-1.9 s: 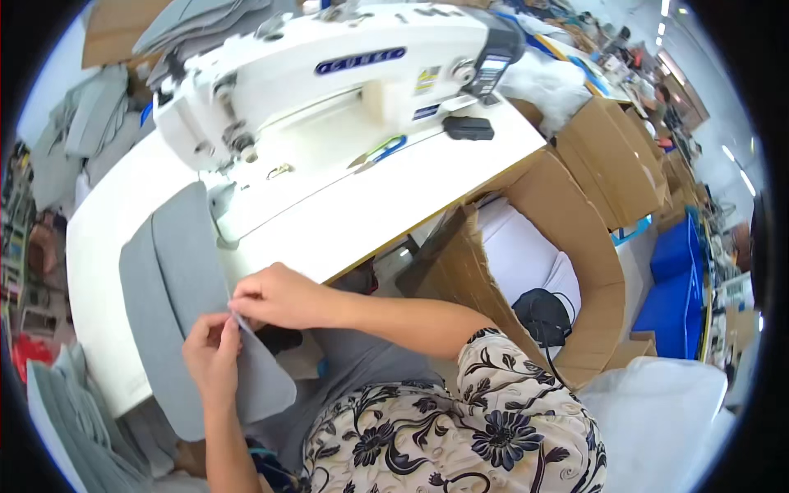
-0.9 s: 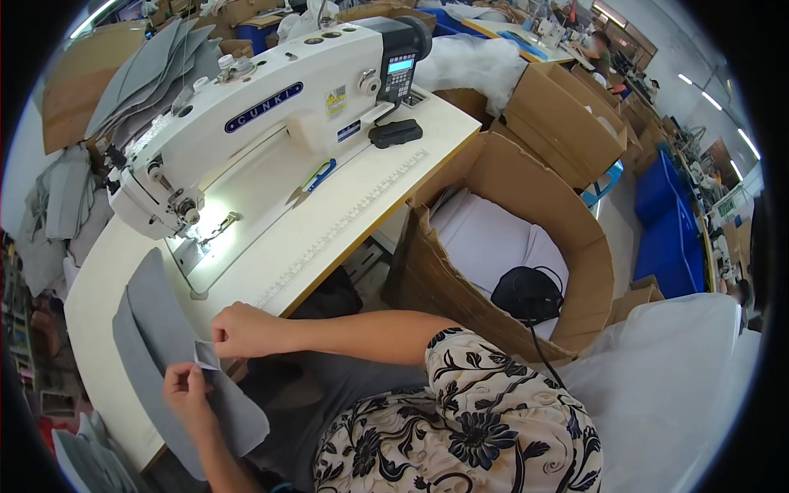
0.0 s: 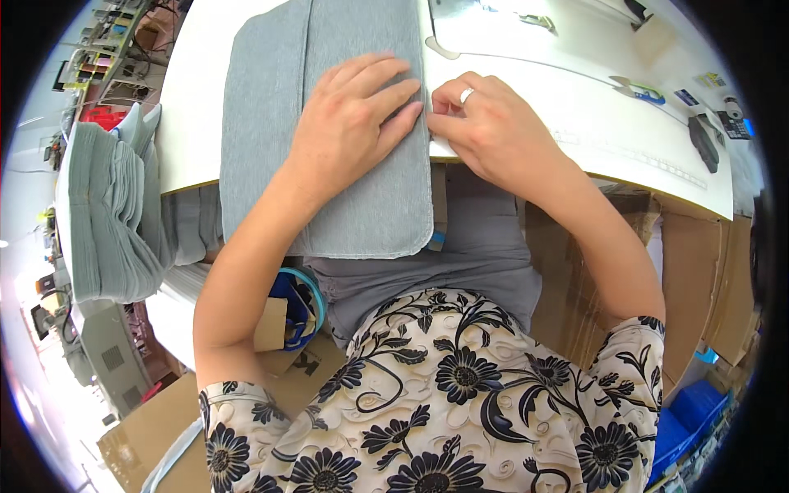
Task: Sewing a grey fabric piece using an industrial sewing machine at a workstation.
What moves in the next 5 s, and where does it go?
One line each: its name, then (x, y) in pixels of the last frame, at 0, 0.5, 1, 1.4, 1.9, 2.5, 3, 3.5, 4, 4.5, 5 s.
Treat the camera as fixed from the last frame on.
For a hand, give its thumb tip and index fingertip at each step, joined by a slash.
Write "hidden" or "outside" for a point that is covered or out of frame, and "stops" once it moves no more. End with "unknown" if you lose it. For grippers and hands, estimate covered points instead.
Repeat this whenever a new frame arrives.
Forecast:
grey fabric cushion cover: (328, 123) (369, 70) (394, 53) (401, 49) (390, 58) (392, 44) (394, 26) outside (331, 33) (240, 121) (341, 168)
left hand: (412, 109)/(408, 87) (454, 67)/(455, 46) (472, 45)/(469, 28) (464, 70)/(466, 44) (470, 97)/(474, 69) (473, 80)/(477, 50) (473, 80)/(473, 58) (465, 38)/(465, 17) (337, 130)/(339, 74) (166, 221)/(170, 208) (215, 231)/(234, 210)
right hand: (450, 132)/(441, 125) (489, 90)/(486, 84) (503, 69)/(500, 63) (511, 79)/(498, 70) (514, 81)/(492, 64) (512, 80)/(497, 62) (508, 80)/(501, 72) (511, 77)/(494, 61) (473, 68)/(479, 70) (467, 213)/(441, 196) (493, 181)/(474, 177)

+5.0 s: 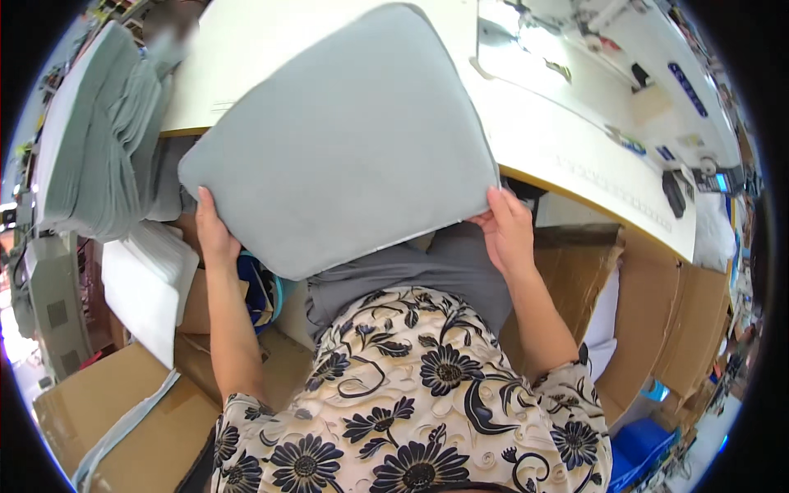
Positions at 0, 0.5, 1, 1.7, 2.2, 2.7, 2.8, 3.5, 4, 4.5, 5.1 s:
grey fabric cushion cover: (351, 148) (338, 112) (350, 140) (361, 138) (364, 110) (308, 97) (320, 103) (321, 123) (319, 113) (352, 108) (397, 57)
left hand: (199, 186)/(219, 171) (205, 193)/(221, 171) (233, 203)/(256, 172) (350, 239)/(360, 207) (296, 154)/(314, 151) (312, 203)/(290, 164) (334, 213)/(322, 148) (331, 205)/(360, 175) (344, 219)/(364, 179) (221, 145)/(227, 139) (267, 64)/(267, 56)
right hand: (490, 188)/(472, 183) (450, 294)/(435, 289) outside outside outside (691, 413)/outside (579, 464)/outside (402, 172)/(383, 174) (393, 176)/(378, 177) (446, 187)/(441, 180) (501, 128)/(488, 108)

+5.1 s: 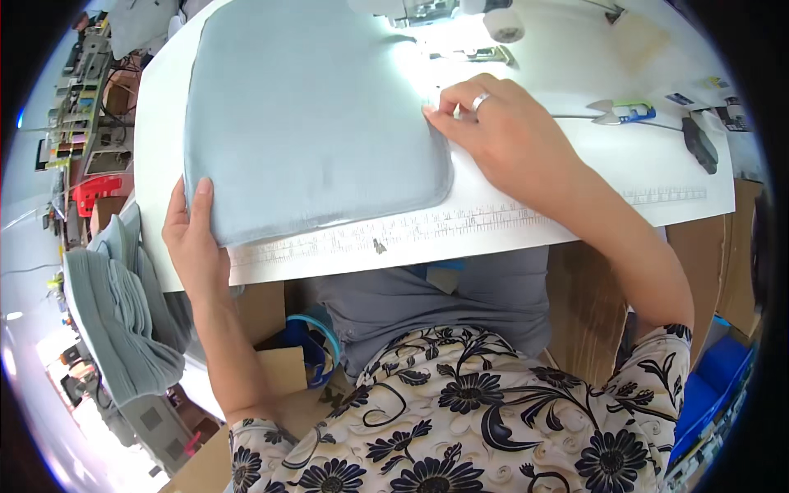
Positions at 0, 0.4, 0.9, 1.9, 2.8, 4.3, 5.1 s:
grey fabric cushion cover: (314, 111) (300, 85) (294, 56) (268, 67) (287, 248) (293, 216) (292, 213)
green and blue thread snips: (623, 112) (623, 112) (623, 112) (623, 112) (623, 112) (440, 305) (399, 311)
left hand: (203, 184)/(201, 166) (169, 160)/(162, 138) (172, 134)/(166, 109) (195, 129)/(192, 112) (356, 220)/(325, 179) (354, 255)/(355, 216) (354, 252)/(361, 214)
right hand: (467, 134)/(443, 117) (472, 119)/(452, 104) (476, 108)/(459, 95) (492, 98)/(454, 85) (408, 276)/(393, 270) (451, 255)/(444, 261) (404, 267)/(407, 279)

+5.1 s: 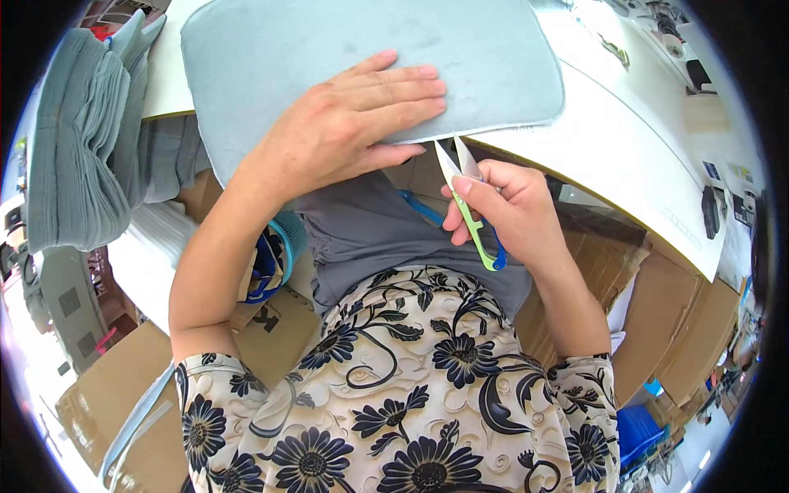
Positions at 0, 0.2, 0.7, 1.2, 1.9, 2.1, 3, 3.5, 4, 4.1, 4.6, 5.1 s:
grey fabric cushion cover: (364, 68) (363, 66) (362, 62) (370, 64) (383, 63) (385, 61) (390, 56) (394, 55) (393, 54) (394, 54) (391, 57) (392, 65)
green and blue thread snips: (471, 203) (467, 201) (458, 198) (459, 188) (470, 194) (472, 193) (482, 205) stops
right hand: (456, 179)/(445, 197) (452, 176)/(442, 195) (449, 172)/(433, 183) (445, 178)/(438, 175) (453, 187)/(448, 190) (456, 185)/(449, 187) (465, 184)/(448, 194) (465, 177)/(441, 184) stops

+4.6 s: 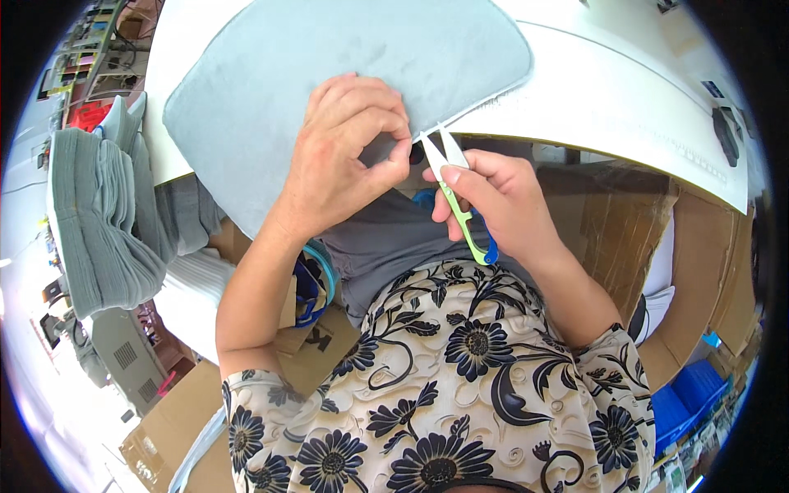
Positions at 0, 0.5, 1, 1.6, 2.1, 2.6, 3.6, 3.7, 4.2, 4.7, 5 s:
grey fabric cushion cover: (335, 80) (338, 87) (334, 87) (336, 93) (339, 103) (369, 98) (372, 84) (376, 81) (359, 63) (342, 62) (331, 74)
green and blue thread snips: (459, 197) (453, 197) (439, 197) (490, 181) (658, 74) (669, 95) stops
left hand: (394, 142)/(395, 134) (393, 139)/(395, 131) (377, 151)/(400, 118) (374, 143)/(390, 120) (445, 66)/(446, 33) (477, 50)/(471, 24) (442, 24)/outside (339, 18)/outside (232, 79)/(183, 35) (254, 103)/(204, 46) (265, 97)/(218, 38)
right hand: (447, 170)/(425, 182) (439, 172)/(420, 185) (421, 164)/(403, 194) (471, 155)/(454, 178) (644, 64)/(650, 53) (511, 76)/(498, 60) (512, 59)/(502, 48) (514, 57)/(502, 46) (538, 38)/(520, 24) (522, 46)/(502, 32) (517, 39)/(508, 28)

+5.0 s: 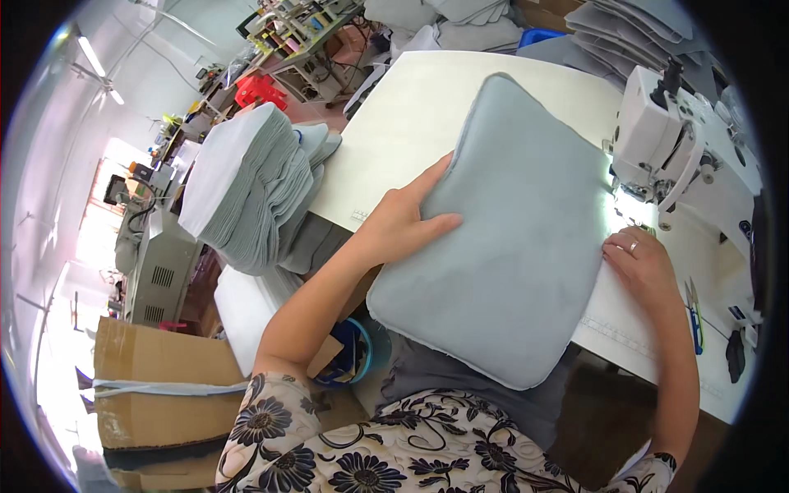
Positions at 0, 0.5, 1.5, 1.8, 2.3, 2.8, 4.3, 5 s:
grey fabric cushion cover: (499, 234) (503, 237) (512, 232) (516, 235) (528, 228) (521, 235) (495, 183) (495, 183)
left hand: (458, 224)/(448, 157) (444, 213)/(429, 157) (433, 213)/(416, 146) (431, 220)/(408, 149) (457, 191)/(442, 124) (455, 195)/(440, 143) (625, 239)/(619, 239) (646, 225)/(650, 222)
right hand: (615, 260)/(613, 250) (613, 257)/(615, 251) (614, 265)/(601, 250) (616, 272)/(607, 257) (622, 259)/(617, 244) (614, 264)/(608, 247) (654, 239)/(643, 219) (664, 239)/(657, 217)

